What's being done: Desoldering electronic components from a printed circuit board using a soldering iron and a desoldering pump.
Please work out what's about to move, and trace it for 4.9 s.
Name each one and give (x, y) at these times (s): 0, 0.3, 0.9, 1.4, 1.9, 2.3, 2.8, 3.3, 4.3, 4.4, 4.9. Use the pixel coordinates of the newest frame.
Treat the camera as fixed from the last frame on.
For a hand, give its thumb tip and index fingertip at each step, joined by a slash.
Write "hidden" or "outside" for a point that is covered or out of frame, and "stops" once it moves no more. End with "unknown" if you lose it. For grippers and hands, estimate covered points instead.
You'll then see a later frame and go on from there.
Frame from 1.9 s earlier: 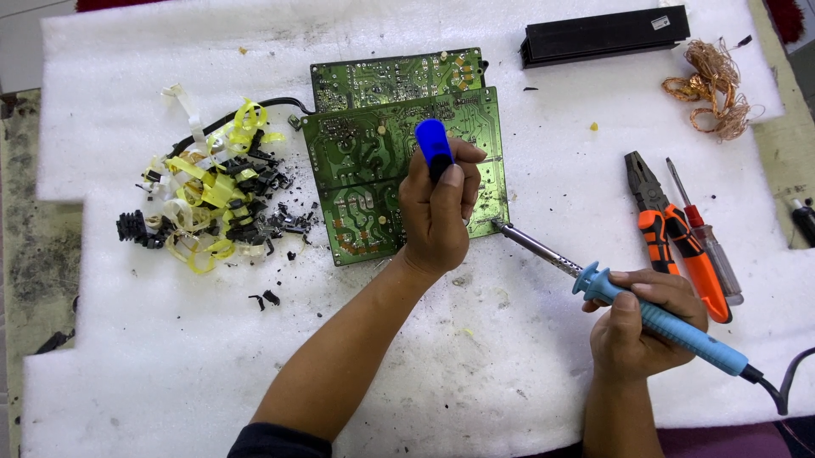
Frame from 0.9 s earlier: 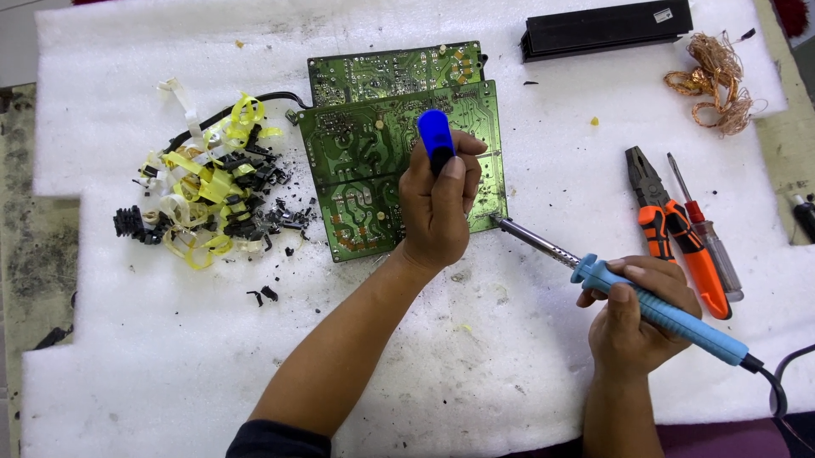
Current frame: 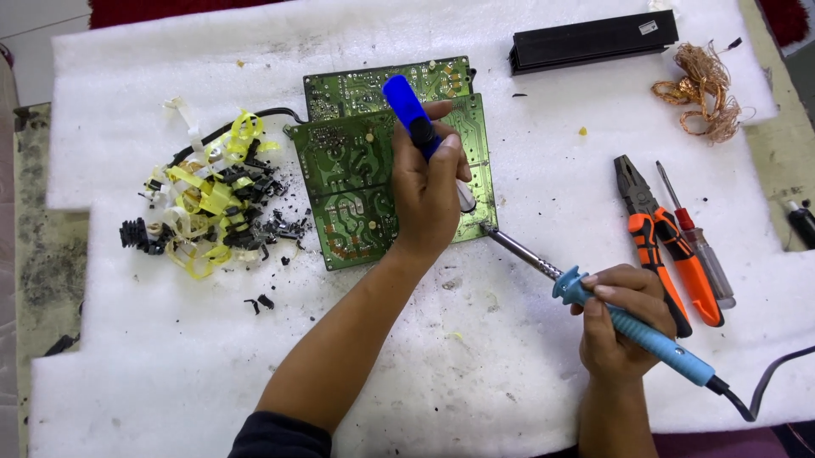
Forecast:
blue desoldering pump: (429, 144) (439, 146) (442, 145) (446, 146) (492, 156) (394, 151) (416, 136) (448, 137) (454, 131) stops
soldering iron with light blue handle: (593, 300) (589, 304) (598, 299) (597, 299) (657, 280) (658, 275) (686, 249) (616, 138) (598, 144) stops
left hand: (449, 140)/(450, 116) (460, 142)/(460, 117) (461, 140)/(461, 114) (467, 144)/(468, 119) (511, 171)/(503, 137) (357, 117)/(416, 171) (419, 115)/(433, 88) (453, 133)/(479, 135) (458, 132)/(485, 128) stops
right hand: (593, 293)/(602, 293) (589, 302)/(599, 296) (604, 293)/(608, 288) (600, 302)/(622, 279) (687, 285)/(693, 280) (707, 281)/(685, 274) (746, 231)/(761, 230) (626, 94)/(639, 83) (605, 102)/(614, 94) (602, 103)/(611, 93) (597, 104)/(603, 82)

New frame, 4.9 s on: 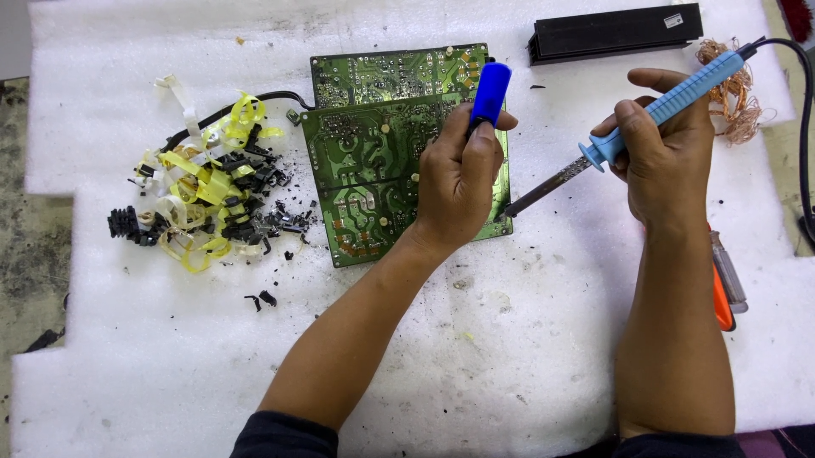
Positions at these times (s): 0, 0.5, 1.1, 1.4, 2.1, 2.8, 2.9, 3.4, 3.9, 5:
blue desoldering pump: (481, 130) (479, 129) (461, 132) (462, 133) (486, 132) (441, 132) (440, 132) (475, 144) (482, 145) (483, 144)
soldering iron with light blue handle: (620, 140) (626, 144) (632, 151) (634, 154) (675, 142) (659, 152) (651, 152) (639, 152) (634, 153) (630, 151)
left hand: (485, 130)/(511, 125) (483, 129)/(510, 128) (482, 130)/(485, 98) (483, 130)/(485, 99) (510, 138)/(509, 100) (440, 113)/(450, 61) (442, 118)/(446, 68) (475, 141)/(513, 133) (482, 144)/(519, 139) (481, 143)/(518, 141)
right hand: (626, 102)/(634, 78) (627, 112)/(637, 76) (627, 121)/(647, 80) (629, 127)/(647, 82) (716, 95)/(713, 91) (682, 105)/(686, 96) (673, 107)/(675, 100) (654, 111)/(658, 104) (645, 114)/(652, 104) (629, 121)/(638, 96)

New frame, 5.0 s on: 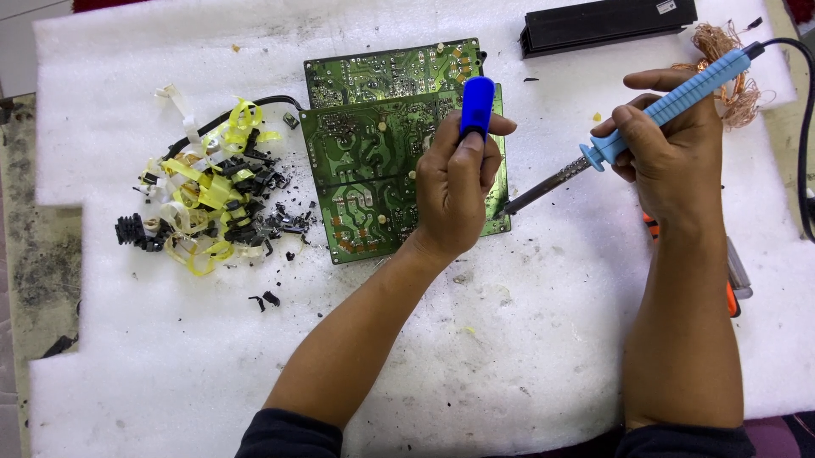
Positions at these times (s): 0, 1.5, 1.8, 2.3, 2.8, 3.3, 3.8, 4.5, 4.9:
blue desoldering pump: (472, 137) (464, 134) (468, 136) (470, 128) (428, 124) (444, 131) (446, 147) stops
soldering iron with light blue handle: (623, 139) (629, 148) (623, 143) (662, 134) (653, 137) (670, 139) (664, 305) (620, 322) (606, 319)
left hand: (470, 137)/(507, 133) (483, 136)/(494, 110) (487, 140)/(498, 114) (497, 138)/(506, 110) (431, 109)/(444, 64) (449, 122)/(479, 126) (460, 147)/(483, 143) (468, 153)/(482, 140) (469, 153)/(483, 139)
right hand: (621, 108)/(628, 83) (625, 120)/(629, 101) (629, 112)/(627, 105) (685, 89)/(688, 83) (670, 93)/(674, 88) (692, 98)/(698, 92) (684, 310)/(686, 309) (641, 319)/(648, 324) (620, 321)/(633, 324)

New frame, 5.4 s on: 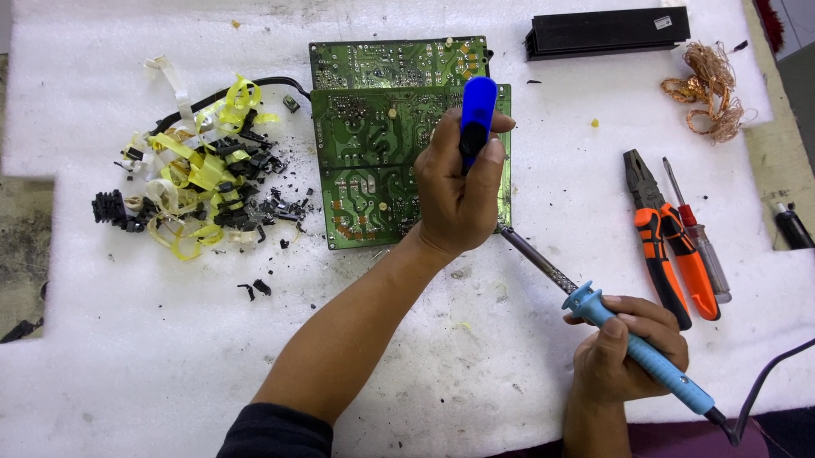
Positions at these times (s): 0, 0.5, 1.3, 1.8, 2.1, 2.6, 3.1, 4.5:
blue desoldering pump: (474, 137) (474, 137) (476, 135) (475, 136) (477, 135) (480, 136) (478, 135) (515, 121)
soldering iron with light blue handle: (602, 317) (602, 317) (596, 320) (595, 319) (589, 322) (593, 319) (591, 320) (625, 317)
left hand: (491, 142)/(505, 127) (494, 142)/(506, 125) (496, 139)/(505, 125) (496, 140)/(506, 124) (498, 140)/(506, 123) (500, 142)/(508, 126) (499, 141)/(507, 126) (535, 136)/(545, 95)
right hand: (615, 317)/(627, 321) (614, 319)/(626, 323) (601, 309)/(614, 316) (599, 307)/(615, 312) (593, 311)/(601, 312) (601, 304)/(601, 306) (596, 308)/(599, 305) (657, 319)/(657, 322)

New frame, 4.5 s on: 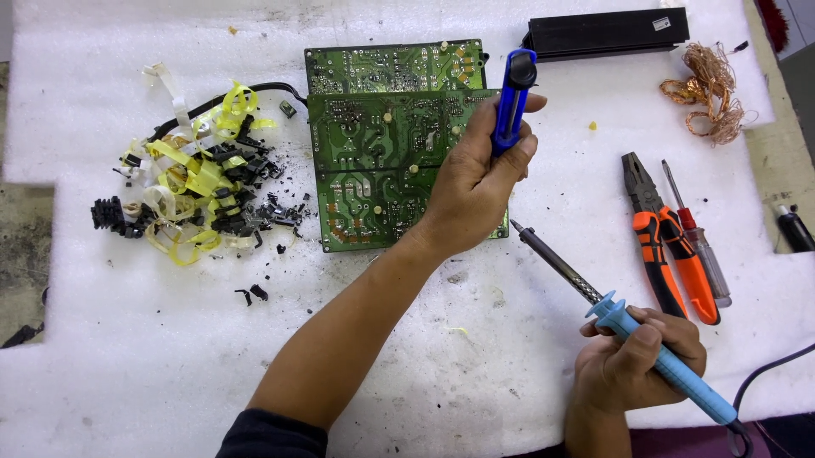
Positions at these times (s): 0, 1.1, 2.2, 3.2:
blue desoldering pump: (508, 127) (439, 133) (462, 138) (463, 137)
soldering iron with light blue handle: (621, 323) (619, 323) (597, 323) (597, 316)
left hand: (527, 143)/(537, 101) (436, 104)/(472, 104) (486, 133)/(501, 128) (490, 131)/(499, 124)
right hand: (653, 326)/(654, 329) (654, 330)/(657, 330) (615, 325)/(623, 325) (599, 304)/(603, 298)

